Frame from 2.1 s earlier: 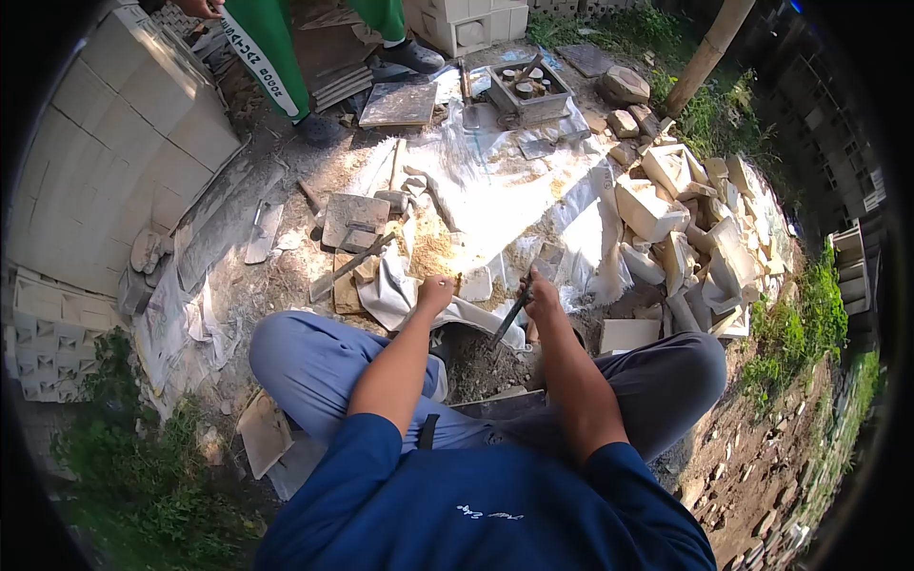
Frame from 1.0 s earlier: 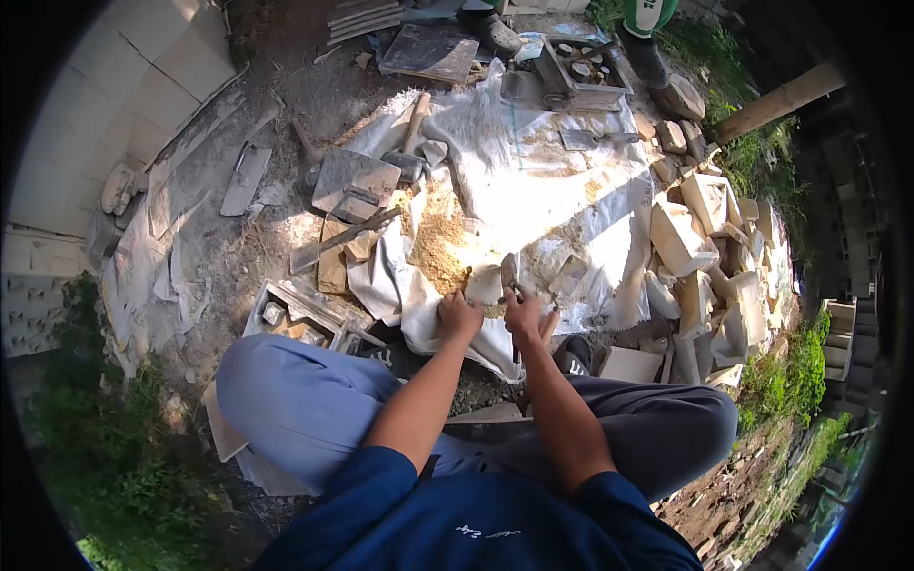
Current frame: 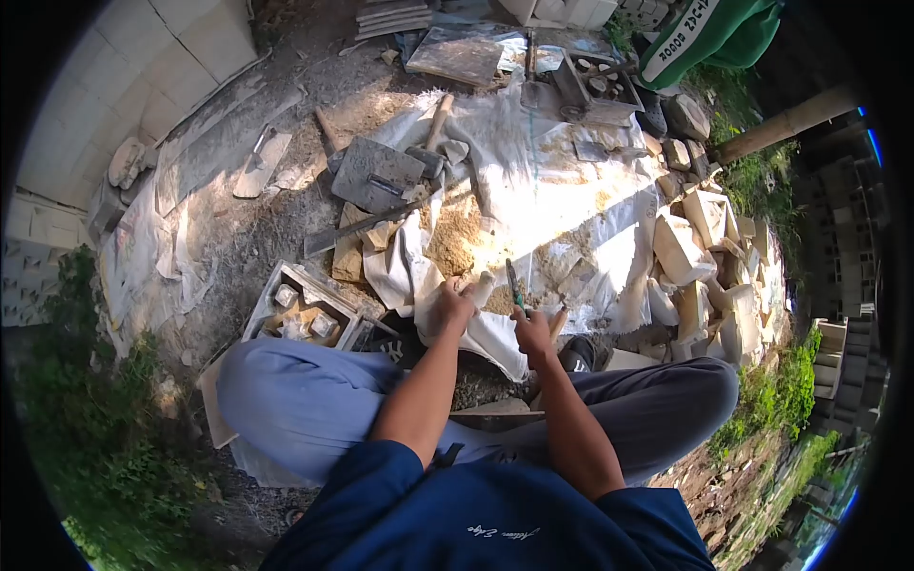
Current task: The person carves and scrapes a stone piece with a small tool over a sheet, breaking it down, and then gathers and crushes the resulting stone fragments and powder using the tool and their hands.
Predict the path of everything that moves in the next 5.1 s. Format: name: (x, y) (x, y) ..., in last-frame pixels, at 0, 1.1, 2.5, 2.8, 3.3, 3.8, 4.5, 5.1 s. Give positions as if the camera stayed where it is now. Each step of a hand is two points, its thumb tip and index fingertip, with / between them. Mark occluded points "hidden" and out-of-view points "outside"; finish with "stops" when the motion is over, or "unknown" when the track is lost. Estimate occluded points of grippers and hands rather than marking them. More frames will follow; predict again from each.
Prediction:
left hand: (469, 285)/(456, 278) (469, 288)/(463, 295) (477, 296)/(465, 290) (471, 293)/(462, 282) (472, 292)/(464, 280) (473, 294)/(463, 284) stops
right hand: (516, 305)/(514, 317) (519, 294)/(512, 312) (521, 298)/(516, 321) (518, 298)/(515, 323) (522, 296)/(517, 316) (522, 291)/(517, 319) (511, 298)/(507, 312) (525, 318)/(516, 340)

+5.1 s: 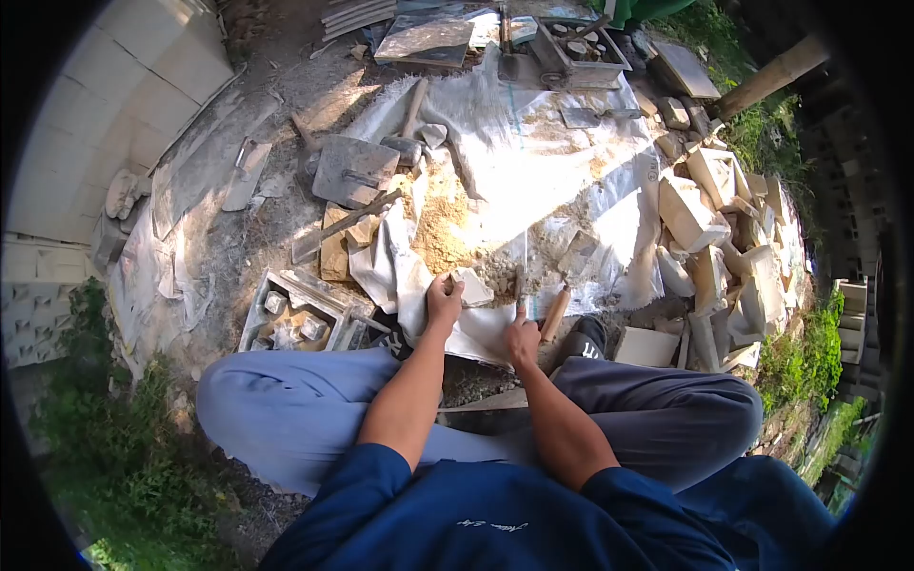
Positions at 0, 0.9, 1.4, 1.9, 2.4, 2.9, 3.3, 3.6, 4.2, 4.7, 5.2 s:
green-handled knife: (520, 281) (507, 276) (509, 273) (498, 273) (494, 274) (497, 273) (502, 268) (499, 258) (507, 239) (498, 252) (497, 253)
small pale stone piece: (473, 288) (466, 287) (465, 286) (466, 286) (465, 286) (465, 286) (464, 286) (465, 287) (464, 278) (460, 267) (460, 266)
left hand: (462, 283)/(452, 274) (459, 292)/(443, 277) (458, 291)/(445, 277) (457, 292)/(449, 282) (459, 293)/(446, 278) (459, 294)/(443, 280) (459, 294)/(444, 279) (459, 294)/(443, 279) (459, 288)/(447, 273) (452, 274)/(439, 258) (452, 272)/(439, 258)
right hand: (522, 301)/(517, 325) (510, 276)/(509, 301) (513, 274)/(518, 301) (502, 283)/(510, 288) (499, 279)/(506, 288) (501, 285)/(510, 291) (504, 280)/(512, 291) (506, 269)/(515, 289) (509, 247)/(511, 277) (502, 253)/(511, 282) (502, 257)/(514, 284)

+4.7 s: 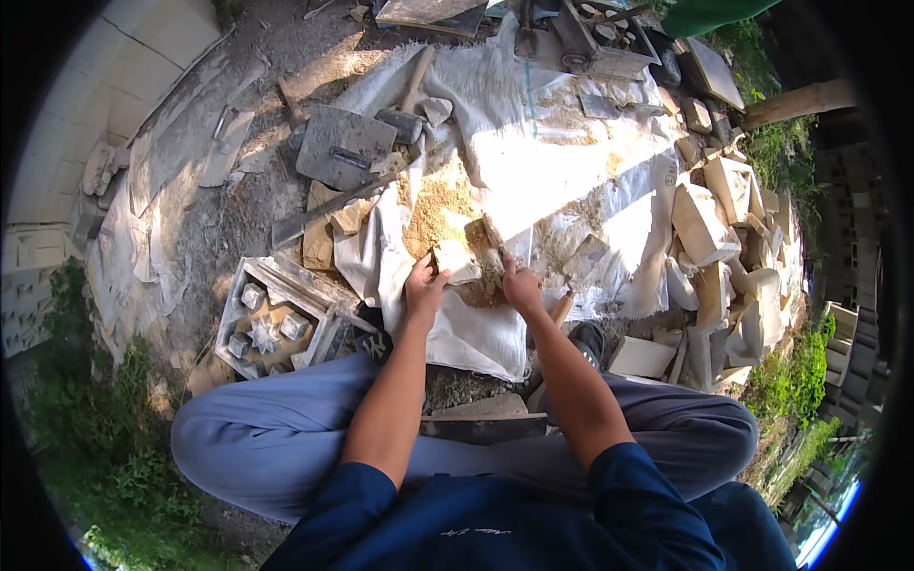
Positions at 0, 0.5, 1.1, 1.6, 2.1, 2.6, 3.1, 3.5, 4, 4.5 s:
green-handled knife: (500, 248) (499, 250) (490, 249) (494, 235) (487, 221) (494, 239) (521, 250) (520, 291) (508, 283) (505, 278)
small pale stone piece: (457, 263) (457, 262) (455, 261) (456, 260) (455, 258) (456, 260) (469, 257) (482, 271) (472, 278) (462, 269)
left hand: (448, 271)/(434, 251) (448, 269)/(434, 251) (449, 271)/(434, 253) (448, 272)/(436, 253) (448, 268)/(435, 250) (449, 270)/(435, 251) (459, 256)/(454, 245) (477, 280)/(466, 263) (469, 280)/(459, 268) (456, 272)/(446, 261)
right hand: (506, 252)/(511, 281) (505, 256)/(514, 283) (499, 252)/(507, 283) (506, 244)/(510, 274) (494, 225)/(507, 253) (500, 244)/(511, 275) (530, 271)/(529, 310) (524, 303)/(523, 336) (511, 293)/(517, 322) (513, 290)/(512, 325)

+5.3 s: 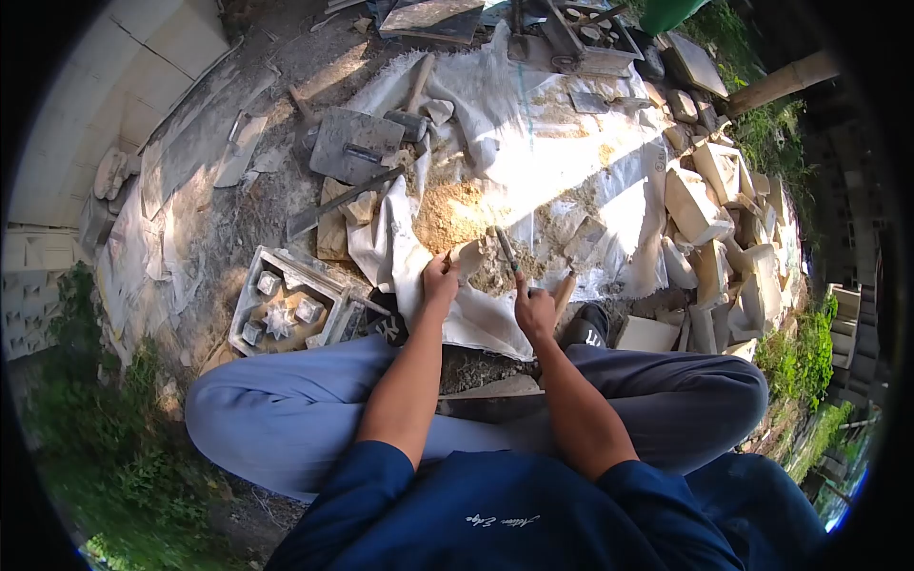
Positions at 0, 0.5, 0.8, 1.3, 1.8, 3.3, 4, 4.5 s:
green-handled knife: (513, 263) (503, 275) (520, 267) (500, 245) (517, 223) (508, 236) (514, 211) (508, 215)
right hand: (518, 276)/(526, 307) (504, 287)/(494, 318) (521, 276)/(523, 305) (503, 248)/(510, 282) (517, 238)/(513, 266) (516, 247)/(521, 279) (520, 227)/(515, 261) (508, 231)/(512, 270)

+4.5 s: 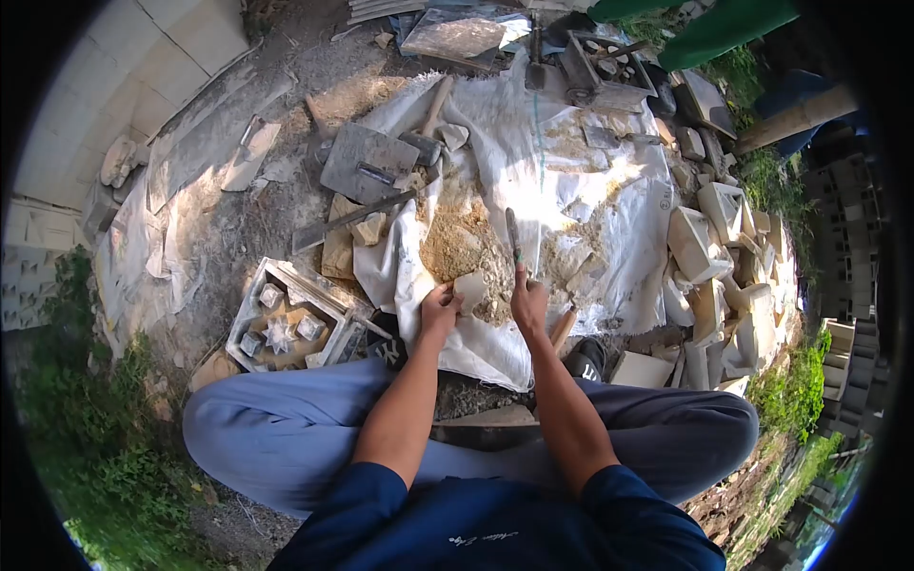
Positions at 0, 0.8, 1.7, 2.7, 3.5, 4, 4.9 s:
green-handled knife: (516, 248) (504, 276) (514, 254) (514, 265) (513, 277) (515, 273) (513, 265)
right hand: (516, 264)/(516, 302) (510, 288)/(512, 312) (517, 274)/(514, 304) (519, 281)/(519, 307) (521, 289)/(524, 314) (524, 286)/(526, 309) (517, 281)/(515, 311)

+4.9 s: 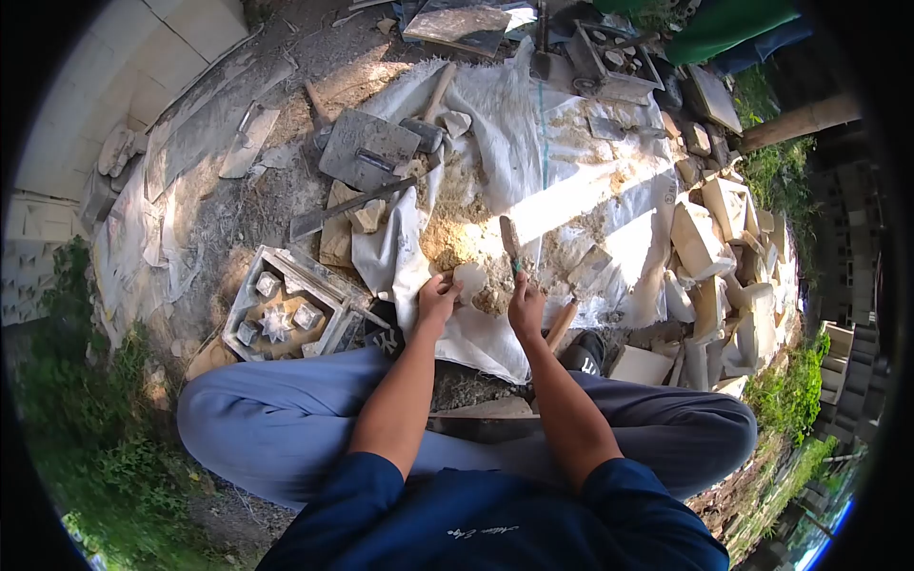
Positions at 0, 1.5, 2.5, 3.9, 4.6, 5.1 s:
green-handled knife: (514, 256) (517, 271) (499, 274) (512, 261) (500, 274) (499, 276)
small pale stone piece: (468, 281) (473, 262) (473, 267) stops
left hand: (462, 282)/(454, 274) (472, 270)/(464, 256) (476, 274)/(466, 283) (473, 273)/(461, 278) (471, 270)/(461, 266) (468, 268)/(461, 266)
right hand: (518, 272)/(515, 302) (523, 285)/(517, 317) (506, 284)/(502, 316) (515, 278)/(506, 308) (508, 289)/(507, 316) (506, 291)/(506, 319)

